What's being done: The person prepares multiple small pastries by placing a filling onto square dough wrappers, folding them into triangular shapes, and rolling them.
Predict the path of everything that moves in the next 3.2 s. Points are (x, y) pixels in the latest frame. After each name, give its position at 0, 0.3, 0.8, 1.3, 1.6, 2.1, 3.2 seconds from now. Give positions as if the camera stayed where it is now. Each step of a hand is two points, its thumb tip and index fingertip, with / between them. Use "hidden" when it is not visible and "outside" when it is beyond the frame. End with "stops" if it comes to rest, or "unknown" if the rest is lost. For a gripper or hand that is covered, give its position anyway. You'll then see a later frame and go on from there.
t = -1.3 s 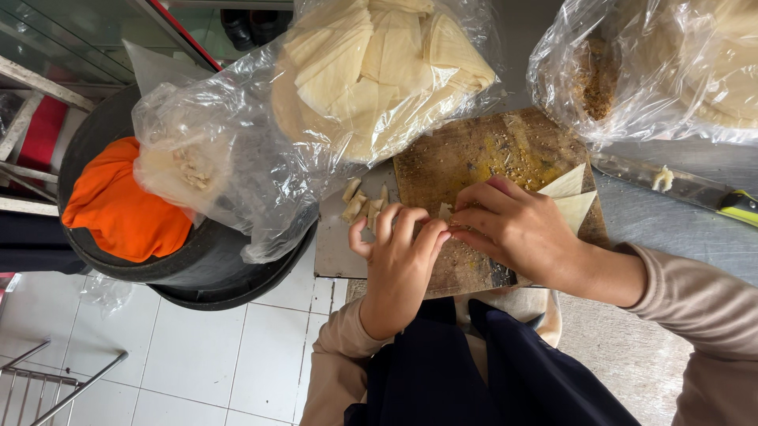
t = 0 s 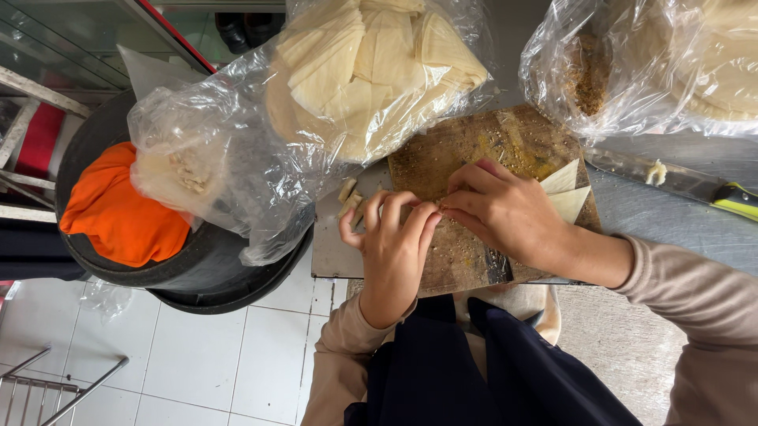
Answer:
small rolled pastry: (439, 208) (439, 205) (435, 201) (418, 192) (353, 202) (370, 197) (381, 201)
left hand: (442, 216)/(433, 211) (442, 210)/(433, 208) (441, 209)/(431, 202) (417, 198)/(411, 194) (355, 211)/(345, 206) (380, 216)/(370, 213) (540, 200)/(531, 192)
right hand: (449, 218)/(449, 205) (448, 209)/(449, 193) (443, 205)/(448, 192) (466, 155)/(456, 144) (469, 158)/(460, 149) (520, 143)/(503, 144) (661, 65)/(666, 59)

